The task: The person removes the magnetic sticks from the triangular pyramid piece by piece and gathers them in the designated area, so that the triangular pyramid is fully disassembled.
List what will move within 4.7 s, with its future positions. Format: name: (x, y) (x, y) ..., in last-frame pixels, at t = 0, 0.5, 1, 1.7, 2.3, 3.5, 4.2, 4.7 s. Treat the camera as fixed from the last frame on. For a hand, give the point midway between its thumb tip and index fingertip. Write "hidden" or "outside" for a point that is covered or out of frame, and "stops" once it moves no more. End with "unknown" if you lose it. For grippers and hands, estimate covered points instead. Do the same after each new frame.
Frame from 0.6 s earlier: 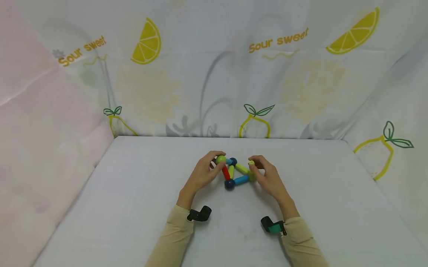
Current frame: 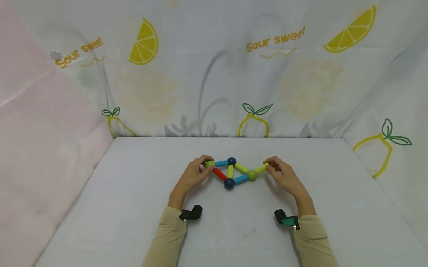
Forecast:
green magnetic ball: (210, 165) (213, 171) (215, 172) (216, 173) (215, 175) (218, 147) stops
green magnetic ball: (252, 175) (257, 178) (264, 176) stops
navy magnetic ball: (231, 161) (235, 164) hidden hidden (241, 164) (241, 164) (241, 164) (245, 163)
navy magnetic ball: (229, 184) (233, 186) (237, 188) (237, 188) hidden hidden (242, 186) (244, 185)
red magnetic stick: (220, 174) (223, 179) (226, 179) (227, 181) (225, 180) (229, 182) (230, 183) (222, 181)
blue magnetic stick: (221, 163) (225, 168) (226, 169) (225, 168) (229, 166) (229, 166) (229, 166) (234, 166)
blue magnetic stick: (241, 179) (245, 182) hidden hidden hidden (259, 178) (250, 184) (252, 184)
lime magnetic stick: (231, 171) (235, 174) hidden hidden hidden hidden (242, 172) (245, 170)
lime magnetic stick: (241, 168) (245, 171) hidden hidden (251, 170) (251, 170) hidden hidden
lime magnetic stick: (262, 168) (267, 179) (275, 179) (275, 179) (275, 179) (275, 179) (275, 179) (279, 178)
left hand: (210, 164) (213, 170) (215, 171) (216, 174) (213, 176) (213, 147) (230, 187) (219, 182)
right hand: (262, 165) (266, 174) (221, 170) (221, 171) (220, 181) (224, 182) (236, 187) (238, 186)

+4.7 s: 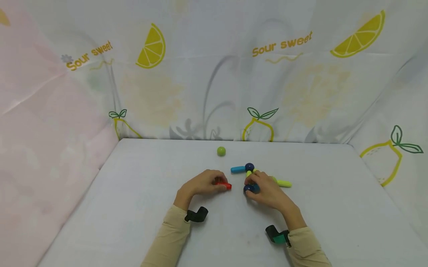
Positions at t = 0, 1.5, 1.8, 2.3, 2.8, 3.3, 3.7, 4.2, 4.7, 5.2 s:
navy magnetic ball: (249, 168) (248, 171) (246, 174) (245, 176) (245, 176) (244, 178) (243, 179) (241, 179) (237, 181) (236, 181)
navy magnetic ball: (248, 190) (249, 195) (250, 200) (250, 201) (251, 201) (251, 202) stops
red magnetic stick: (225, 185) (202, 164) stops
blue magnetic stick: (238, 170) (237, 173) (234, 178) (233, 177) (210, 171) (202, 169) stops
blue magnetic stick: (255, 188) (256, 192) (256, 195) (256, 197) (256, 196) (258, 197) (257, 198) (257, 199) (257, 199) hidden
lime magnetic stick: (249, 174) (248, 182) (248, 187) (247, 188) (248, 189) (248, 189) (246, 190) (245, 192) stops
left hand: (222, 186) (230, 171) (236, 178) (232, 178) (211, 172) (202, 171) (207, 169) (240, 181) (236, 184) (235, 184)
right hand: (242, 190) (247, 172) (244, 174) (242, 176) (243, 176) (246, 179) (245, 181) (244, 181) (246, 181) (240, 187)

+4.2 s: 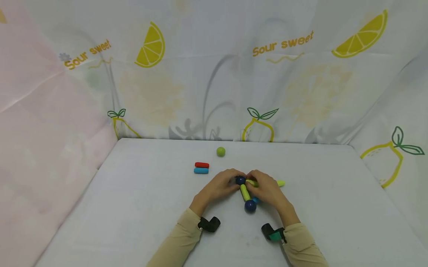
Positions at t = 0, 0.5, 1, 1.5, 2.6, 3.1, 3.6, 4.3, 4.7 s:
navy magnetic ball: (241, 180) (236, 182) (235, 182) (235, 180) (234, 149) (229, 151) stops
navy magnetic ball: (250, 206) (250, 206) (250, 206) (250, 206) (251, 199) (248, 198) (246, 198) (244, 191) (244, 191)
blue magnetic stick: (255, 200) (255, 200) hidden hidden hidden hidden (254, 195) (252, 191) (251, 191)
lime magnetic stick: (245, 193) (244, 194) (242, 193) (243, 190) (240, 194) (236, 192) (237, 191) (231, 189) (231, 191)
left hand: (240, 182) (235, 185) (234, 185) (234, 182) (232, 150) (227, 151) (234, 171) (229, 191) (229, 193)
right hand: (243, 182) (245, 181) (239, 188) (237, 192) (236, 198) (232, 196) (236, 197) (237, 192) (237, 191)

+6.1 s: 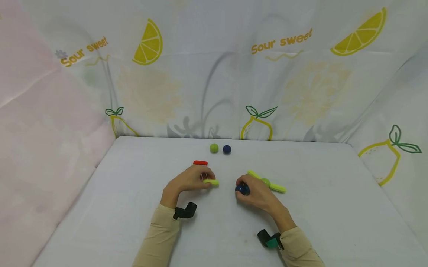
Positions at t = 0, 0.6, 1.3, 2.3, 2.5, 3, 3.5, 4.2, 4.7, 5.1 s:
green magnetic ball: (265, 182) hidden hidden hidden hidden hidden hidden hidden (254, 186) (251, 188)
navy magnetic ball: (240, 189) (239, 190) (238, 190) (233, 187) (233, 183) (238, 161) (238, 150) stops
blue magnetic stick: (246, 190) (251, 188) (251, 187) (249, 188) (248, 188) (247, 190) (243, 193) (240, 195) (240, 197) (242, 198)
lime magnetic stick: (211, 182) (199, 174) stops
lime magnetic stick: (254, 175) (250, 172) (250, 173) (249, 174) (248, 174) (243, 176) (238, 179) (235, 181) (238, 182) (238, 185)
lime magnetic stick: (278, 188) (284, 191) hidden (281, 191) (281, 191) (276, 189) (270, 188) (267, 187) hidden hidden
left hand: (208, 185) (197, 176) (200, 175) (234, 190) (233, 185) (239, 164) (238, 151) (237, 151) (241, 158) (237, 185)
right hand: (233, 190) (239, 190) (241, 190) (238, 191) (238, 191) (236, 192) (230, 196) (228, 197) (238, 188) (248, 182)

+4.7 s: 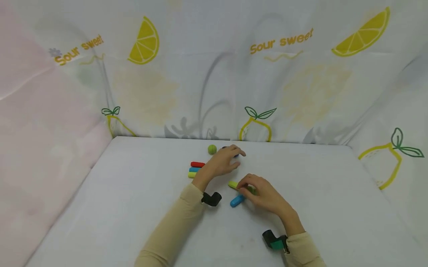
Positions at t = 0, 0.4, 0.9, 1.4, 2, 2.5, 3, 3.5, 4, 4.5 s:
blue magnetic stick: (237, 200) (240, 202) (245, 202) (251, 205) (253, 192) stops
lime magnetic stick: (235, 185) (236, 189) (233, 190) (233, 193) (232, 193) (233, 193) (220, 188) (197, 181) stops
lime magnetic stick: hidden hidden hidden (250, 175) (237, 180) stops
left hand: (239, 161) (235, 188) (232, 191) (233, 194) (231, 195) (232, 194) (220, 189) (196, 182) (190, 182) (191, 180)
right hand: (236, 192) (246, 185) (240, 188) stops

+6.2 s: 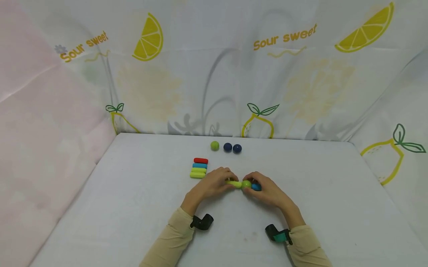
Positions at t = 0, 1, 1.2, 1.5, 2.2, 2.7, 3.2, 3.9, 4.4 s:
green magnetic ball: (246, 185) (248, 184) (248, 184) (248, 184) (248, 185) (248, 185) (244, 167) (249, 151) (247, 148)
lime magnetic stick: (235, 184) (197, 175) (195, 177) (197, 179) stops
left hand: (233, 186) (193, 175) (191, 179) (193, 180) (205, 177) (248, 189) (244, 168) (248, 151) (245, 148)
right hand: (240, 186) (242, 185) (242, 185) (242, 185) (251, 189) stops

